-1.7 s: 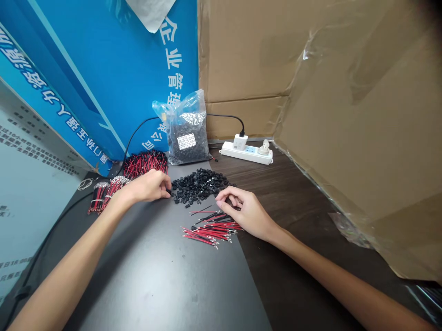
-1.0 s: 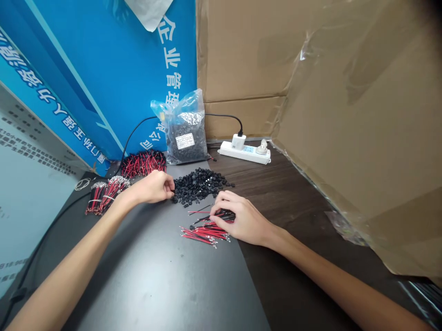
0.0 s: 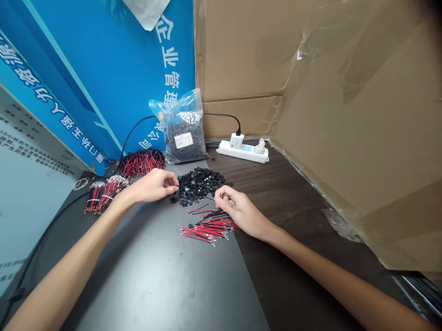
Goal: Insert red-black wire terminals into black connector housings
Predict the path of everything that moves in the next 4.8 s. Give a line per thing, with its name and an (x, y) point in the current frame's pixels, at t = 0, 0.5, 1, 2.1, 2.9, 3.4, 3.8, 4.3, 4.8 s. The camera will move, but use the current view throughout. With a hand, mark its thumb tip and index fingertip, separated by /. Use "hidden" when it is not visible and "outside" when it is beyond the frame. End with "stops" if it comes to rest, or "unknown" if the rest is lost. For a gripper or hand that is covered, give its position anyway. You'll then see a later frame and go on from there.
small black connector housing: (178, 188) (182, 185) (189, 182) (208, 196) (209, 195) (210, 194) (211, 196) (212, 197) (213, 200)
black wire with metal terminal: (211, 202) (217, 194) (218, 191) (218, 193) (215, 194) (216, 194) (216, 195) hidden hidden
left hand: (177, 188)/(176, 190) (183, 189)/(175, 188) (192, 186)/(192, 181) (208, 200)/(207, 190) (209, 198)/(207, 188) (210, 197)/(207, 187) (211, 199)/(209, 189) (213, 200)/(210, 193) (211, 202)/(214, 204)
right hand: (215, 198)/(217, 205) (214, 196)/(210, 194) (215, 192)/(212, 189) (213, 196)/(214, 190) (212, 197)/(214, 191) (213, 197)/(215, 193) (214, 197)/(215, 193) (214, 198)/(216, 196) (212, 205)/(217, 202)

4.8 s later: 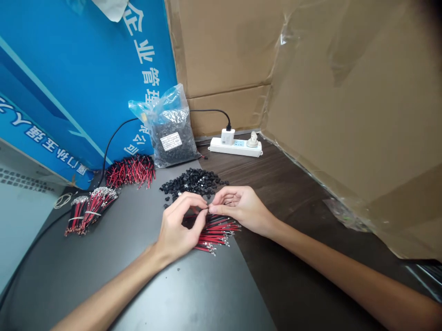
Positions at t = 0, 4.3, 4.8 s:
right hand: (206, 212)/(213, 207) (206, 209)/(205, 206) (206, 211)/(203, 206)

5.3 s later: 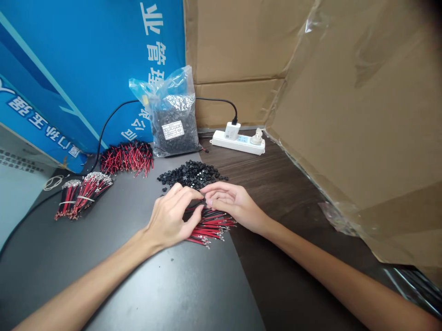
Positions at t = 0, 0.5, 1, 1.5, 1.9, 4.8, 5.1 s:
left hand: (200, 206)/(201, 203) (200, 205)/(204, 204) (200, 208)/(206, 206) (200, 209)/(206, 207) (200, 207)/(206, 205) (195, 196)/(193, 175) (202, 209)/(205, 201)

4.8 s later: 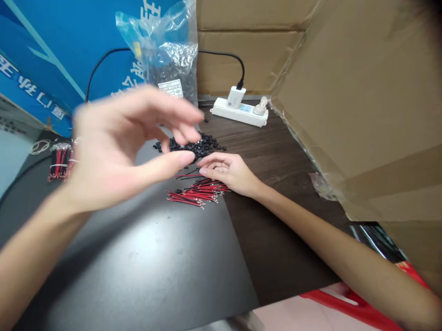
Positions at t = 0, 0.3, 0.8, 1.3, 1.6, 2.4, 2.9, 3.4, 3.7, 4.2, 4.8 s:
loose bunch of red and black wires: (200, 192) (200, 192) (200, 192) (200, 192) (200, 192) (200, 192) (200, 192) (205, 185) (200, 166) (190, 151) (185, 154)
left hand: (193, 147)/(191, 124) (198, 174)/(201, 166) (192, 152)/(195, 151) (188, 145)/(191, 142) (187, 145)/(190, 143) (188, 146)/(191, 144) (188, 144)/(187, 139) (199, 200)/(202, 182) (198, 172)/(196, 167) (189, 154)/(187, 154) (188, 149)/(189, 146)
right hand: (198, 174)/(198, 168) (201, 168)/(201, 158) (194, 152)/(193, 144) (195, 145)/(192, 139) (194, 143)/(194, 138) (191, 145)/(193, 135) (193, 142)/(194, 134) (204, 131)/(208, 126) (208, 129)/(213, 125) (213, 127)/(218, 124) (192, 142)/(194, 134)

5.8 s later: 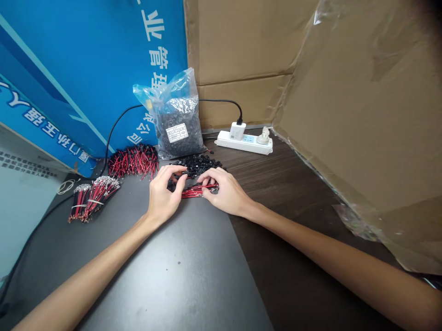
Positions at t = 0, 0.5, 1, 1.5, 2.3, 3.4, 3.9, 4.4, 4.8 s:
red wire with metal terminal: hidden hidden hidden hidden hidden (194, 186) (193, 183) (204, 172) (205, 171)
left hand: (184, 175)/(187, 171) (182, 172)/(182, 168) (181, 172)/(180, 167) (182, 173)/(180, 168) (183, 173)/(182, 168) (184, 175)/(183, 170) (183, 173)/(182, 170) (186, 181)/(188, 180) (186, 180)/(188, 179)
right hand: (206, 188)/(200, 185) (201, 187)/(195, 185) (201, 187)/(194, 185) (202, 179)/(195, 182) (205, 176)/(197, 180) (198, 184)/(200, 188) (200, 175)/(203, 181) (213, 163)/(215, 165) (221, 164)/(218, 163)

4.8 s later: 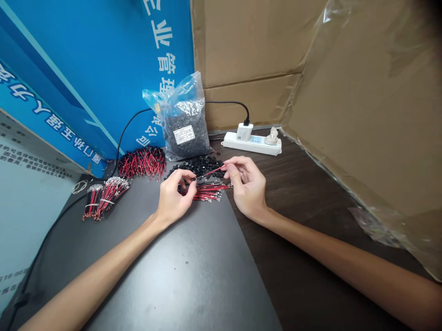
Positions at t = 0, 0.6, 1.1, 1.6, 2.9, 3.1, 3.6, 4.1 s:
red wire with metal terminal: (212, 171) (208, 174) (209, 170) (208, 171) (210, 173) (211, 174) (207, 180) (205, 184)
left hand: (194, 181)/(195, 179) (190, 179)/(190, 175) (194, 183)/(195, 181) (196, 182)/(195, 180) (198, 183)/(203, 180) (198, 184)/(203, 180) (198, 185)/(204, 183) (199, 186)/(204, 185)
right hand: (228, 164)/(225, 164) (220, 167)/(220, 166) (224, 165)/(226, 162) (224, 165)/(224, 158) (221, 166)/(222, 161) (220, 166)/(222, 162) (209, 176)/(214, 165) (203, 186)/(205, 184)

